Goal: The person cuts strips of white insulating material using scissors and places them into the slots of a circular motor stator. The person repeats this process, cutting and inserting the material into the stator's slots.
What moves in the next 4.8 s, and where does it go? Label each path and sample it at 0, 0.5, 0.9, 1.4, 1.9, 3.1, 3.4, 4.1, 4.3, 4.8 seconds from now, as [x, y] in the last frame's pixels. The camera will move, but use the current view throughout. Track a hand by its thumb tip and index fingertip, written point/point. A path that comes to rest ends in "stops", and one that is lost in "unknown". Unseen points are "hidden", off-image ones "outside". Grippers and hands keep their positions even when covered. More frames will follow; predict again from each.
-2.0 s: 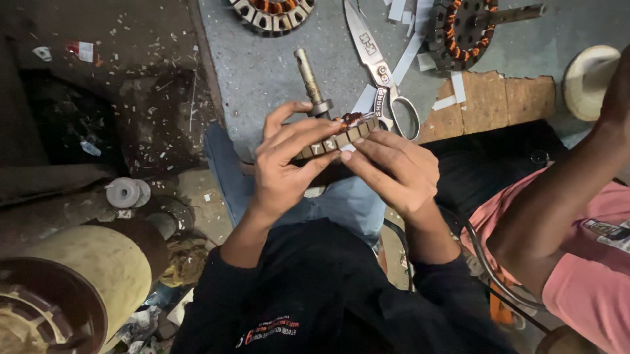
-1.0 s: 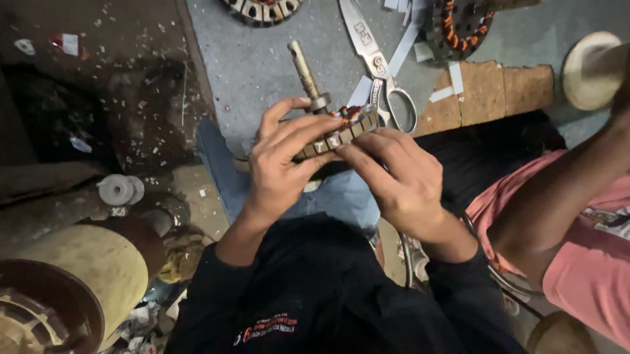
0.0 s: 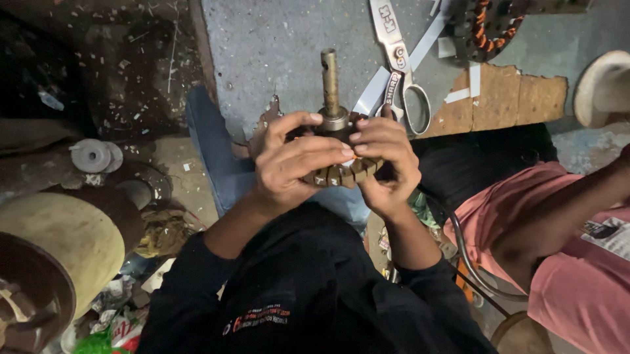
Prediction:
brown stator with copper windings and shaft: [341, 157] [336, 102] [333, 104] [308, 82] [308, 82] [308, 82] [308, 82] [315, 90] [326, 106] [331, 126]
large silver scissors: [398, 56] [398, 56] [398, 56] [398, 56] [430, 76] [353, 182] [390, 122] [417, 68] stops
small white insulation piece: hidden hidden hidden hidden hidden [341, 139] [348, 148] [393, 140] [388, 142] [366, 147]
left hand: [350, 173]/[347, 148] [344, 128]/[329, 77] [349, 131]/[344, 99] [337, 104]/[283, 75] [366, 158]/[376, 136] [344, 147]/[341, 126] [342, 151]/[346, 139] [327, 104]/[292, 61] [338, 136]/[335, 99] [349, 154]/[347, 119]
right hand: [346, 159]/[363, 143] [358, 114]/[377, 117] [364, 114]/[367, 118] [429, 113]/[441, 87] [441, 133]/[456, 70] [343, 223]/[350, 179] [377, 172]/[405, 125] [396, 147]/[404, 132] [391, 147]/[402, 141] [371, 156]/[374, 152]

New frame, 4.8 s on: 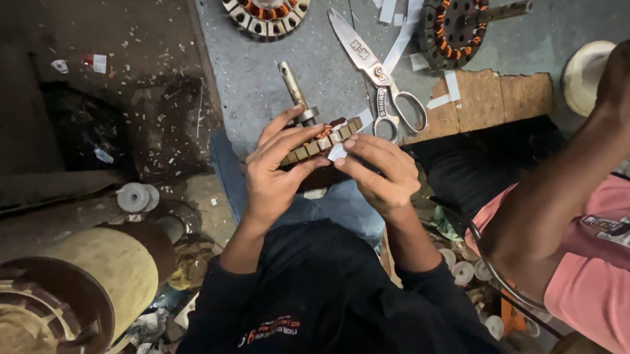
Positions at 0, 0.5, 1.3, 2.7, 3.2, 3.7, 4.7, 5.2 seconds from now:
brown stator with copper windings and shaft: [319, 144] [321, 149] [327, 151] [317, 130] [309, 127] [294, 111] stops
large silver scissors: [380, 76] [380, 76] [380, 76] [380, 76] [380, 76] [380, 76] [367, 201] [350, 192]
white insulation strip: [365, 118] [365, 118] [365, 118] [365, 118] [365, 118] [365, 118] [355, 145] [361, 109]
left hand: [326, 162]/[317, 130] [322, 161]/[318, 133] [325, 164]/[320, 133] [317, 141]/[297, 112] [312, 139]/[301, 116] [354, 167]/[361, 137] [339, 151]/[335, 130] [330, 154]/[324, 133]
right hand: [343, 161]/[343, 155] [338, 165]/[331, 156] [343, 171]/[326, 152] [329, 133]/[342, 127] [327, 126]/[327, 121] [399, 131]/[404, 101] [357, 249]/[369, 201] [337, 231]/[347, 190]

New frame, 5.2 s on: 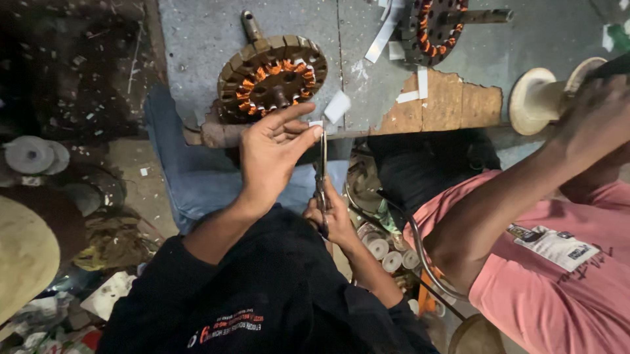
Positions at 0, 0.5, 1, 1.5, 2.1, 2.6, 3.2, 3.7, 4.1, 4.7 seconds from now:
brown stator with copper windings and shaft: [273, 82] [273, 82] [273, 82] [297, 102] [301, 119] [303, 119] [306, 125] [305, 131] [304, 146] [295, 114]
large silver scissors: [322, 173] [372, 57] stops
small white insulation piece: [316, 125] [334, 139] [344, 138] [357, 138] [330, 128] [327, 124] [331, 125] hidden hidden hidden
left hand: [315, 131]/[311, 105] [324, 145]/[328, 131] [336, 143]/[333, 113] [303, 123]/[295, 84] [318, 135]/[311, 96] [313, 129]/[313, 101] [316, 139]/[318, 102] [318, 145]/[314, 104] [324, 162]/[310, 127] [298, 117]/[276, 86]
right hand: [304, 213]/[317, 171] [367, 119]/[398, 72] [369, 159]/[373, 152] [364, 144]/[372, 140] [332, 136]/[337, 129] [331, 139]/[329, 129] [336, 147]/[327, 123] [329, 145]/[338, 120] [316, 137]/[326, 118] [316, 120]/[344, 101]

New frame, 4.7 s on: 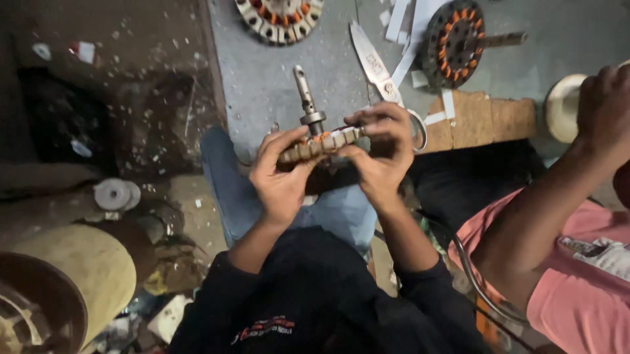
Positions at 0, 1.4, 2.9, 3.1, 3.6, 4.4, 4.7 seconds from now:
brown stator with copper windings and shaft: [321, 146] [310, 118] [310, 118] [310, 118] [310, 118] [310, 118] [325, 128]
large silver scissors: [388, 89] [388, 89] [362, 202] [352, 204] [379, 187] [403, 82] [403, 82]
small white insulation piece: hidden hidden [336, 166] [333, 167] [334, 172] [393, 164] [375, 157]
left hand: [322, 150]/[301, 127] [391, 181]/[394, 145] [335, 172]/[338, 153] [335, 173]/[329, 146] [335, 176]/[337, 156] [335, 149]/[323, 115] [336, 153]/[332, 121]
right hand: [338, 153]/[362, 134] [405, 149]/[421, 110] [362, 217]/[356, 210] [342, 254]/[347, 202] [358, 220]/[378, 175] [395, 169]/[401, 159] [383, 164]/[390, 159]

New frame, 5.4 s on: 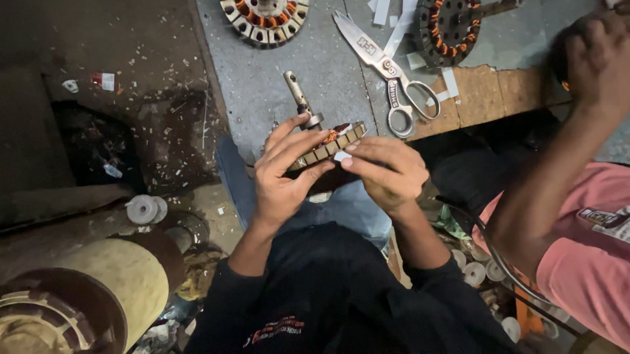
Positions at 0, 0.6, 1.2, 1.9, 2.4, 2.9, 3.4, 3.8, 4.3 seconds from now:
brown stator with copper windings and shaft: [323, 147] [318, 145] [342, 145] [329, 177] [322, 138] [313, 126] [301, 113] stops
white insulation strip: [350, 129] [350, 129] [350, 129] [350, 129] [353, 125] [356, 121] [358, 118] [362, 132] [366, 151]
small white insulation piece: [342, 155] [335, 148] [337, 160] [340, 172] hidden hidden hidden hidden hidden
left hand: [333, 164]/[321, 134] [323, 155]/[315, 133] [332, 165]/[326, 134] [339, 186]/[328, 166] [327, 148]/[302, 109] [317, 130]/[307, 107] [364, 164]/[366, 135] [348, 159]/[352, 147] [330, 158]/[326, 143]
right hand: [345, 160]/[345, 157] [346, 162]/[332, 149] [361, 171]/[338, 151] [335, 174]/[344, 157] [339, 133]/[347, 132] [330, 126]/[330, 117] [418, 125]/[415, 83] [410, 122]/[415, 82] [369, 152]/[372, 145]

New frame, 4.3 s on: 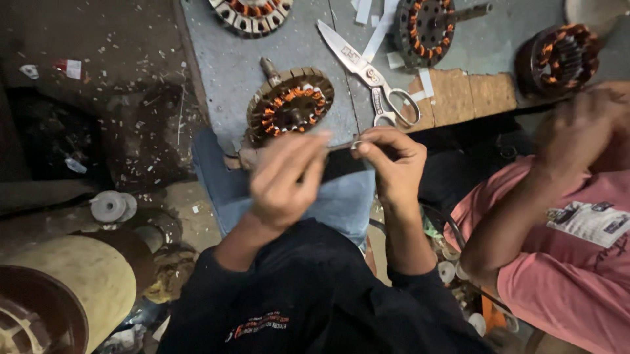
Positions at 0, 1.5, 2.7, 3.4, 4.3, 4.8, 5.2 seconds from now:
brown stator with copper windings and shaft: [289, 107] [321, 135] [323, 163] [318, 128] [300, 107] stops
large silver scissors: [371, 76] [371, 76] [371, 76] [371, 76] [374, 90] [411, 101] [412, 90]
white insulation strip: [355, 146] [339, 137] [332, 162] hidden hidden hidden hidden
left hand: [324, 148]/[322, 131] [330, 142]/[326, 118] [329, 169]/[327, 154] [325, 144]/[314, 110] [321, 164]/[318, 150] [315, 222]/[338, 219] [203, 173]/[191, 162]
right hand: [360, 146]/[364, 139] [345, 148]/[338, 139] [334, 154]/[340, 148] [338, 123]/[339, 125] [402, 135]/[397, 91] [409, 148]/[434, 112] [394, 130]/[424, 100]

